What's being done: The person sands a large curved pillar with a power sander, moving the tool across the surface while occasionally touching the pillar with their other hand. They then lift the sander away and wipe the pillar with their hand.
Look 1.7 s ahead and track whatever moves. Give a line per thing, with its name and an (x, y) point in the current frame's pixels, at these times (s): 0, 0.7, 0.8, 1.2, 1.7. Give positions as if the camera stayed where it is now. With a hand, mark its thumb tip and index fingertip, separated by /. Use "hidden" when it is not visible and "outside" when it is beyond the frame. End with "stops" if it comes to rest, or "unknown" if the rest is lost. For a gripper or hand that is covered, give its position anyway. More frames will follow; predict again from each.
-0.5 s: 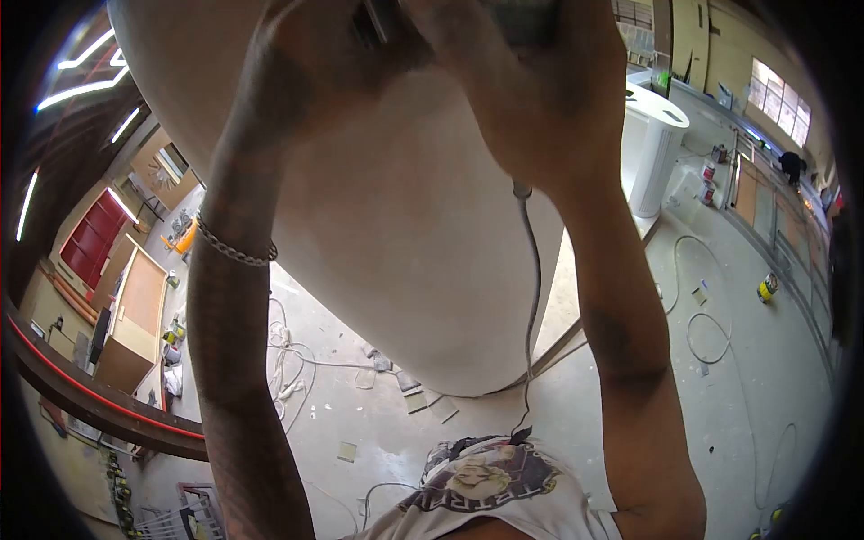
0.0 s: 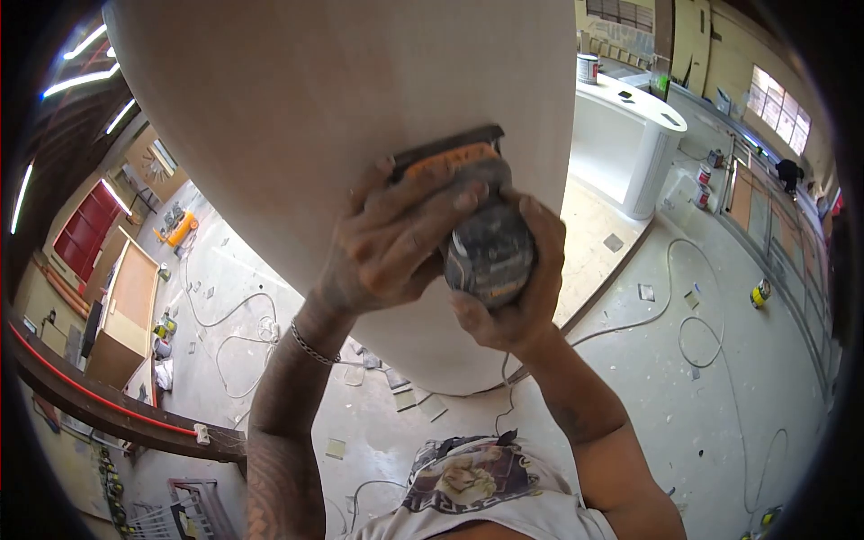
orange and black power sander: (478, 223) (487, 255) (486, 259) (508, 82) (432, 143)
left hand: (457, 245)/(473, 193) (469, 272)/(485, 238) (469, 281)/(485, 246) (460, 106)/(468, 3) (453, 301)/(405, 217)
right hand: (443, 290)/(525, 199) (459, 314)/(528, 245) (461, 321)/(526, 253) (482, 122)/(580, 20) (446, 204)/(567, 98)

